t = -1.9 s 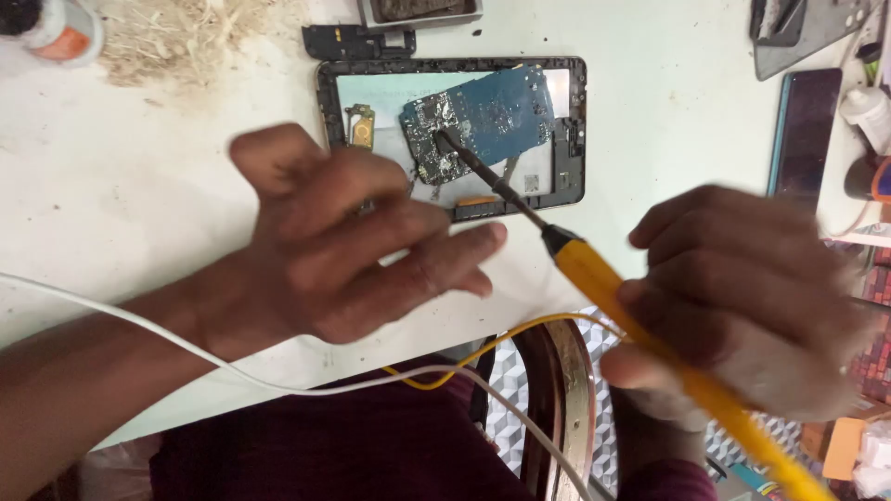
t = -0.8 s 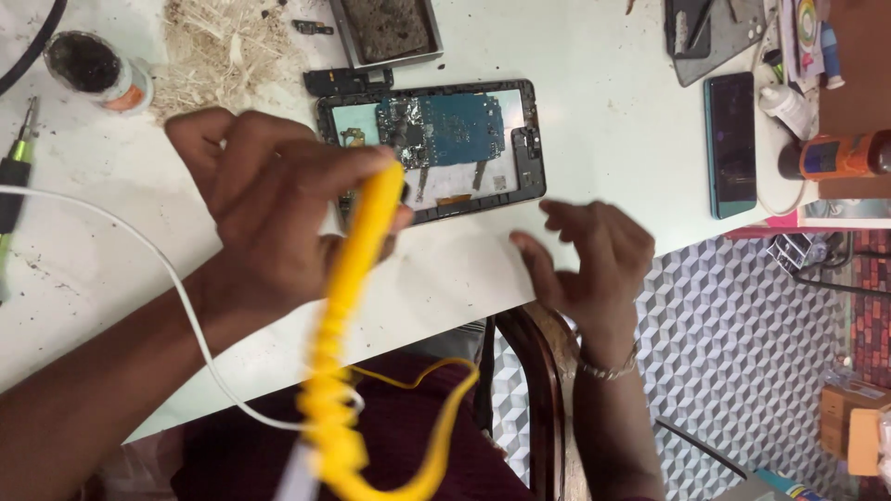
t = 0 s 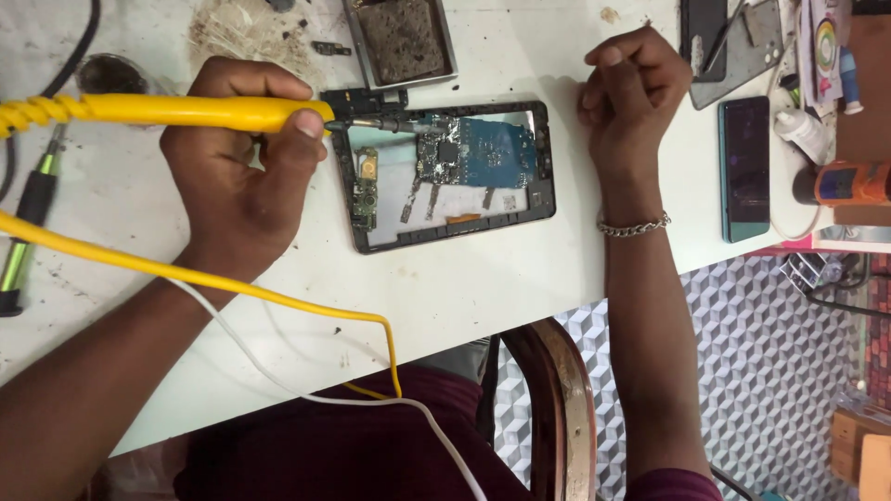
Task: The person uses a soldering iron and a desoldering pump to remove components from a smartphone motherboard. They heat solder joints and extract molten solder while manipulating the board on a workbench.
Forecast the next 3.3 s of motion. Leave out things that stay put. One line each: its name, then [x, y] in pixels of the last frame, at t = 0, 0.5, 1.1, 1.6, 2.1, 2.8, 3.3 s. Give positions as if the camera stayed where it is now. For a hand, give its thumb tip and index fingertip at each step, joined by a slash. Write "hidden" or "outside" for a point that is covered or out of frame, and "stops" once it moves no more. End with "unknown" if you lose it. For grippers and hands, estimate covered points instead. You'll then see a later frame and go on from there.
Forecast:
yellow soldering iron: [237, 113] [239, 100] [227, 91] [232, 90] [260, 109] [239, 112] [262, 93]
blue phone motherboard: [475, 152] [475, 152] [476, 154] [474, 160] [467, 168] stops
left hand: [309, 112]/[291, 106] [292, 87]/[287, 95] [275, 79]/[278, 87] [283, 78]/[287, 81] [258, 98]/[263, 95] [208, 135]/[229, 139] [255, 87]/[261, 92]
right hand: [613, 45]/[597, 67] [609, 54]/[585, 80] [486, 227]/[492, 110] [490, 223]/[488, 129] [548, 165]/[563, 110] [778, 168]/[785, 146] [795, 171]/[813, 142]

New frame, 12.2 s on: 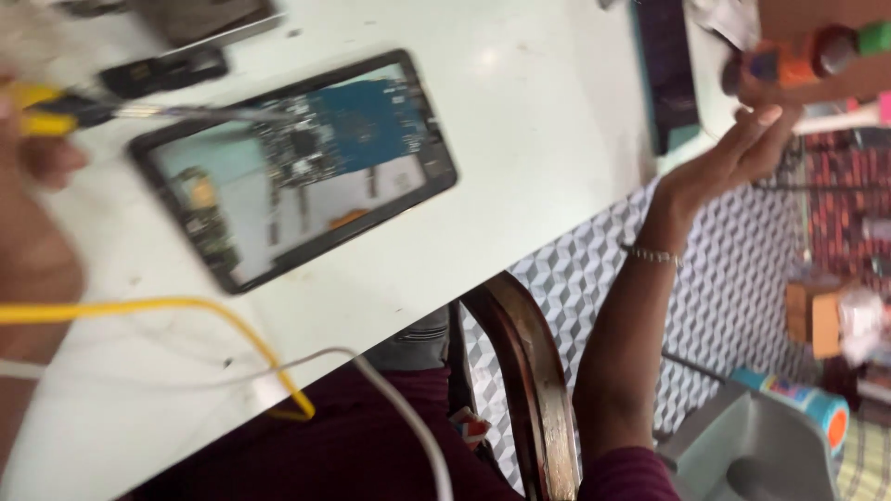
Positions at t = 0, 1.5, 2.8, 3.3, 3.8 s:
yellow soldering iron: [42, 110] hidden hidden outside outside
left hand: [1, 96]/[12, 96] [118, 244]/[77, 216] outside/[306, 400] outside/[448, 474] [511, 349]/[511, 364]

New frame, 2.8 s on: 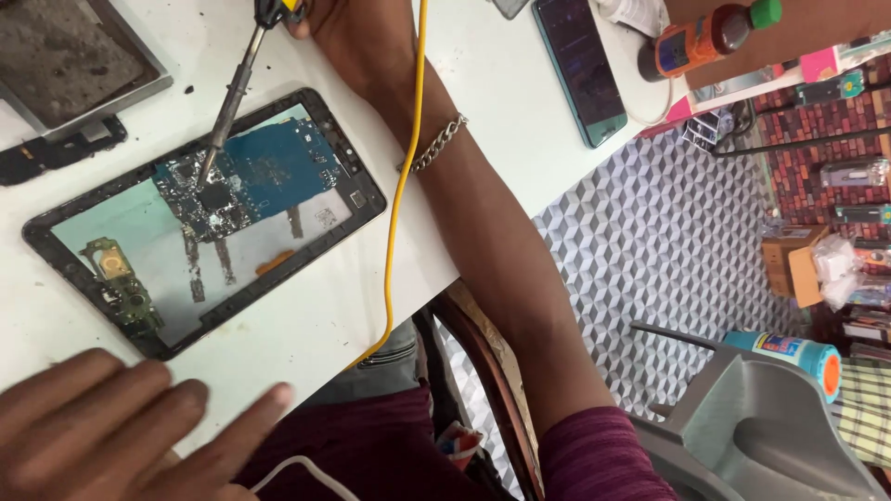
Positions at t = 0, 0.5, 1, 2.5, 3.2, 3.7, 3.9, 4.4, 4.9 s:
blue phone motherboard: [248, 178] [248, 178] [248, 178] [248, 178] [253, 159] [262, 164] [261, 164] [263, 164] [265, 176]
left hand: outside/[273, 404] outside/[399, 453] [478, 344]/[483, 360] [231, 270]/[89, 148] [222, 258]/[128, 168] [224, 261]/[143, 191] [220, 260]/[145, 194] [214, 261]/[154, 204] [212, 258]/[149, 200]

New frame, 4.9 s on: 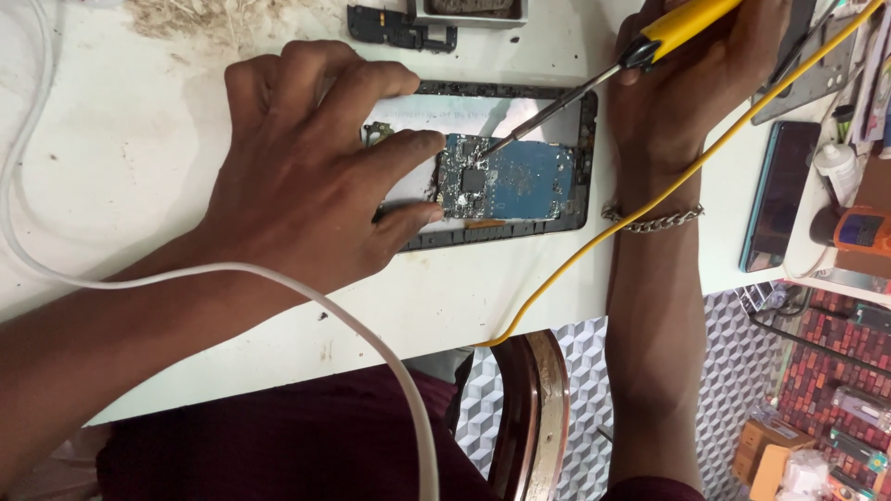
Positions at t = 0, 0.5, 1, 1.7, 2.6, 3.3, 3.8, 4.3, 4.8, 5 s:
yellow soldering iron: [677, 28] [664, 34] [672, 35] [660, 37] [666, 38] [661, 39] [660, 41] [656, 45] [649, 47] [644, 47]
right hand: outside/[701, 4] outside/[683, 14] outside/[691, 24] [763, 1]/[680, 26] outside/[699, 35] outside/[680, 32] outside/[689, 31] outside/[691, 42] [732, 6]/[680, 28] [726, 3]/[676, 38]

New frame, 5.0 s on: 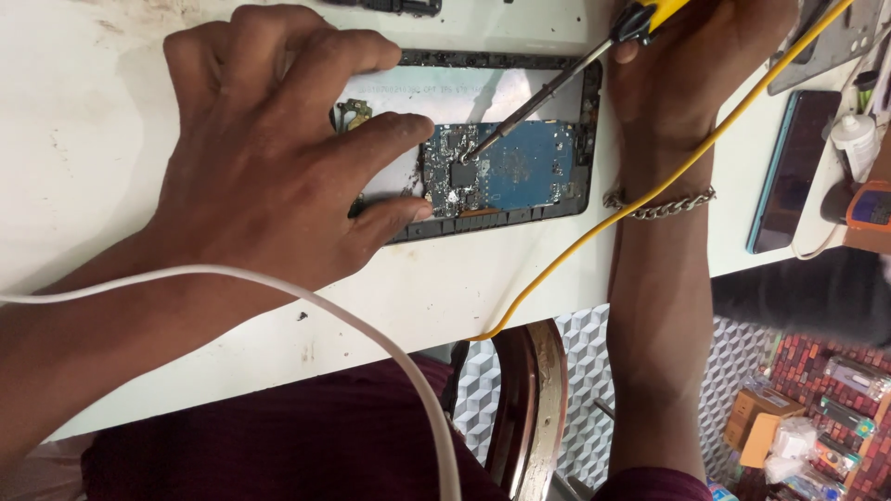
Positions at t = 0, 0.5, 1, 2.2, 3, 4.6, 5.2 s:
yellow soldering iron: [657, 11] [659, 5] [670, 4] [650, 17] [636, 30] [594, 55] [689, 8]
right hand: outside/[694, 0] outside outside/[709, 3] outside/[717, 7] outside/[708, 37] outside/[714, 30] outside/[723, 22]

